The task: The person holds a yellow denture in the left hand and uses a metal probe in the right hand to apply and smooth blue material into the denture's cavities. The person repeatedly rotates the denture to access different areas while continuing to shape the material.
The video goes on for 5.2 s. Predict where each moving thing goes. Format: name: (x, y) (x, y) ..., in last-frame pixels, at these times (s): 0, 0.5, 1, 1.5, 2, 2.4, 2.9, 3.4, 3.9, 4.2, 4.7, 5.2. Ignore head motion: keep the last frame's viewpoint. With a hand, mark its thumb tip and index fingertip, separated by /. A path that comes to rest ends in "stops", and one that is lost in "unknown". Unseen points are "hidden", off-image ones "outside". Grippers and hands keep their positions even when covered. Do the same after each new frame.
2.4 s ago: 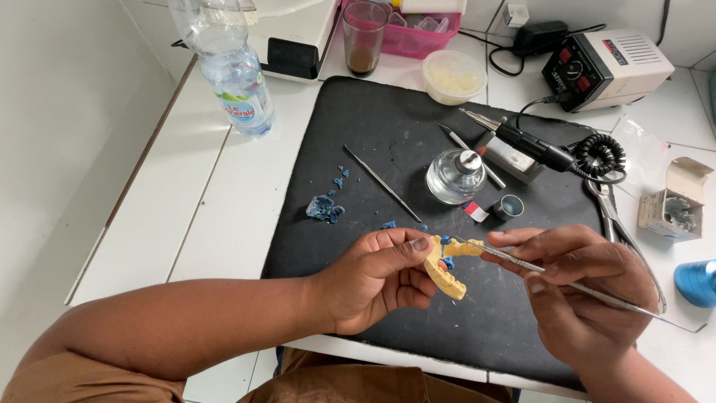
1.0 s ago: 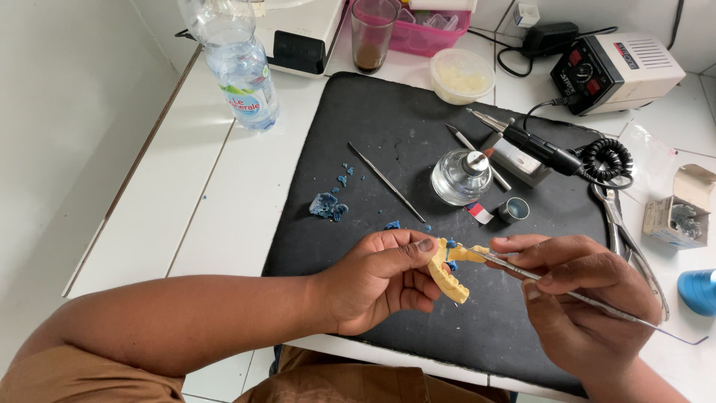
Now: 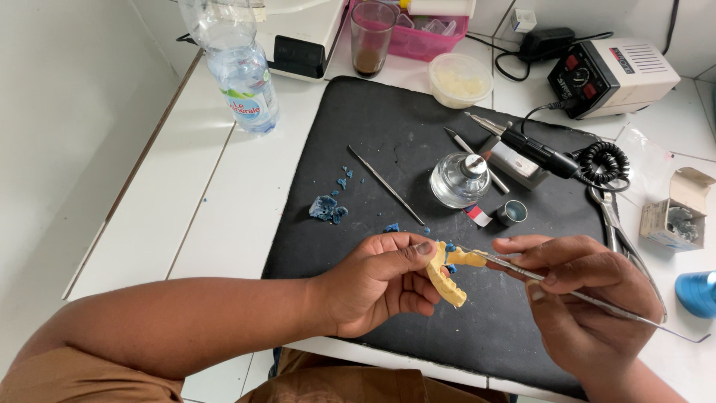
yellow denture model: (440, 272) (442, 271) (447, 254) (431, 259) (413, 238) (419, 216) (418, 204) (425, 208) (424, 197) (420, 197) stops
metal probe with bent tips: (582, 296) (602, 288) (568, 233) (565, 237) (570, 212) (568, 217) (553, 193) (553, 197) (558, 183) (560, 179) (552, 181) (558, 184)
left hand: (425, 242)/(445, 255) (430, 246)/(447, 251) (443, 293)/(454, 220) (445, 298)/(432, 230) (438, 271)/(417, 214) (437, 245)/(416, 187) (428, 225)/(415, 176) (431, 233)/(419, 178) (426, 225)/(429, 164) (422, 223)/(423, 155) (417, 222)/(421, 165) (422, 226)/(427, 161)
right hand: (531, 274)/(544, 282) (561, 272)/(575, 271) (542, 224)/(550, 208) (549, 229)/(535, 212) (553, 203)/(539, 192) (559, 203)/(540, 192) (533, 186)/(528, 176) (533, 193)/(531, 182) (537, 180)/(536, 171) (539, 177)/(539, 168) (533, 179)/(531, 171) (531, 181)/(532, 170)

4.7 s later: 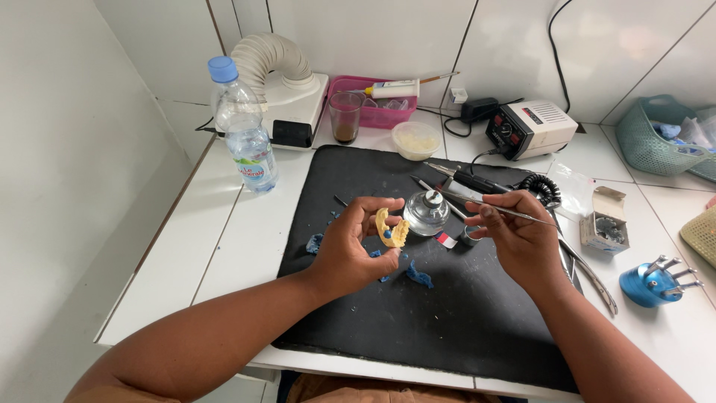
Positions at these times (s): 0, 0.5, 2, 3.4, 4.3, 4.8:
yellow denture model: (392, 229) (394, 230) (404, 223) (421, 304) stops
metal probe with bent tips: (503, 209) (508, 211) (483, 236) (536, 309) (534, 315) (533, 316)
left hand: (397, 254)/(393, 205) (401, 257)/(397, 202) (411, 250)/(408, 193) (418, 337)/(442, 268) (427, 345)/(424, 273) (427, 346)/(420, 278)
right hand: (488, 210)/(486, 203) (487, 211)/(486, 203) (467, 244)/(472, 242) (507, 307)/(522, 308) (504, 310)/(522, 315) (503, 313)/(517, 318)

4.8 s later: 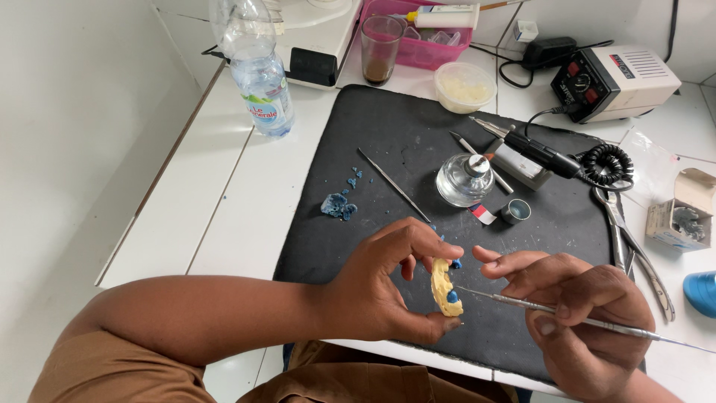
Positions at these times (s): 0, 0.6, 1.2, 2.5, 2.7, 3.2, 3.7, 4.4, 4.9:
yellow denture model: (444, 288) (444, 288) (443, 289) (440, 273) (440, 270) (439, 269) (442, 269) (431, 267) (416, 220)
metal probe with bent tips: (582, 319) (582, 321) (580, 320) (578, 205) (568, 197) (556, 193) (560, 192) (550, 195) (556, 214)
left hand: (448, 331)/(451, 258) (449, 331)/(452, 259) (447, 331)/(453, 258) (445, 314)/(448, 243) (445, 311)/(447, 240) (444, 310)/(447, 239) (448, 310)/(450, 237) (436, 304)/(441, 236) (428, 252)/(421, 184)
right hand: (543, 309)/(559, 318) (541, 313)/(559, 323) (540, 311)/(558, 322) (549, 191)/(564, 187) (536, 183)/(549, 181) (524, 181)/(537, 180) (531, 179)/(545, 178) (520, 184)/(532, 183) (519, 212)/(530, 209)

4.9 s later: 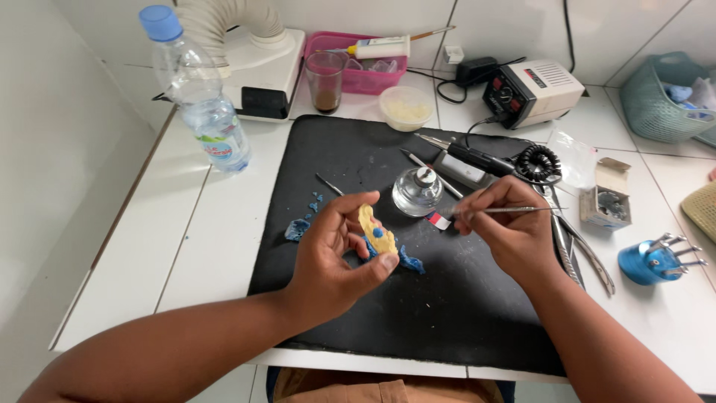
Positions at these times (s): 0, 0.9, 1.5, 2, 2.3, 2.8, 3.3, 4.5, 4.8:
yellow denture model: (377, 233) (385, 235) (388, 239) (409, 262) (413, 276) (409, 278) stops
metal probe with bent tips: (501, 210) (475, 229) (478, 231) (522, 267) (527, 276) (534, 289) (535, 288) (531, 285) (527, 283)
left hand: (392, 261)/(377, 199) (398, 265)/(387, 206) (403, 271)/(392, 210) (417, 293)/(416, 227) (416, 314)/(426, 241) (424, 316)/(408, 252) (424, 317)/(411, 256) (423, 319)/(410, 254) (421, 309)/(403, 250)
right hand: (470, 213)/(479, 209) (449, 245)/(454, 239) (463, 240)/(469, 234) (496, 267)/(516, 263) (501, 275)/(521, 270) (497, 285)/(529, 293) (494, 284)/(524, 290) (493, 285)/(517, 287) (492, 283)/(514, 281)

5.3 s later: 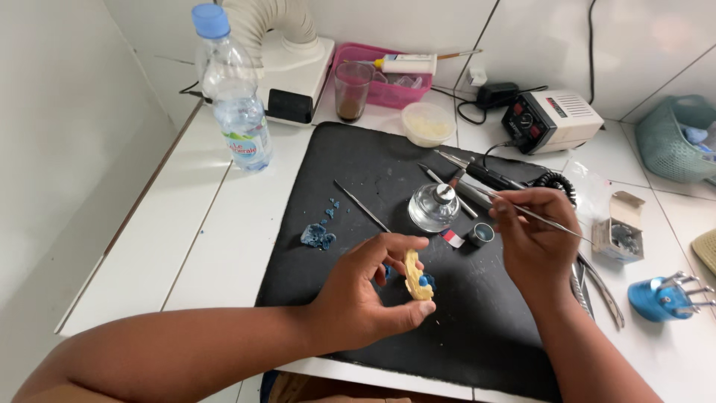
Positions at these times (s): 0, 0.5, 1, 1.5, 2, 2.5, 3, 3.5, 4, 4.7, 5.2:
yellow denture model: (417, 276) (410, 262) (415, 260) (393, 232) (395, 236) (399, 240) (406, 243) (404, 242) (408, 245) (411, 256) (429, 293)
metal probe with bent tips: (528, 213) (519, 213) (515, 212) (482, 246) (480, 247) (481, 248) (483, 246) (523, 221) (522, 212) (559, 271) (530, 284)
left hand: (427, 309)/(424, 243) (423, 295)/(419, 232) (427, 293)/(422, 228) (410, 258)/(392, 199) (413, 266)/(397, 205) (416, 271)/(402, 209) (421, 273)/(409, 213) (420, 273)/(409, 211) (422, 278)/(412, 214) (421, 290)/(416, 221) (428, 325)/(444, 253)
right hand: (501, 202)/(512, 196) (490, 202)/(498, 197) (486, 201)/(496, 197) (466, 251)/(478, 237) (457, 256)/(467, 244) (459, 258)/(465, 246) (461, 258)/(467, 246) (500, 216)/(507, 211) (498, 203)/(506, 197) (540, 264)/(555, 248) (518, 282)/(527, 277)

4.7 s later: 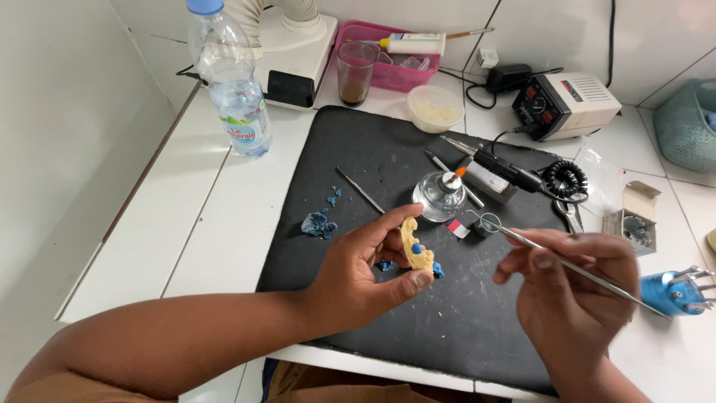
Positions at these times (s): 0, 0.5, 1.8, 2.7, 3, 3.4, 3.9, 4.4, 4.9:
yellow denture model: (415, 246) (432, 284) (428, 294) (428, 294) (428, 294) (427, 293) (427, 292) (415, 280) (395, 267)
metal probe with bent tips: (568, 264) (537, 276) (555, 323) (556, 323) (558, 325) (562, 328) (563, 327) (547, 258) (538, 212)
left hand: (425, 281)/(421, 210) (431, 316)/(449, 243) (439, 338)/(428, 262) (440, 340)/(430, 263) (439, 338)/(430, 262) (439, 338)/(425, 265) (440, 338)/(429, 260) (411, 297)/(441, 245) (385, 238)/(445, 265)
right hand: (549, 256)/(565, 240) (525, 275)/(535, 269) (528, 309)/(544, 303) (525, 311)/(540, 302) (528, 312)/(544, 305) (531, 315)/(549, 315) (532, 314)/(549, 310) (516, 246)/(526, 241) (512, 205)/(515, 199)

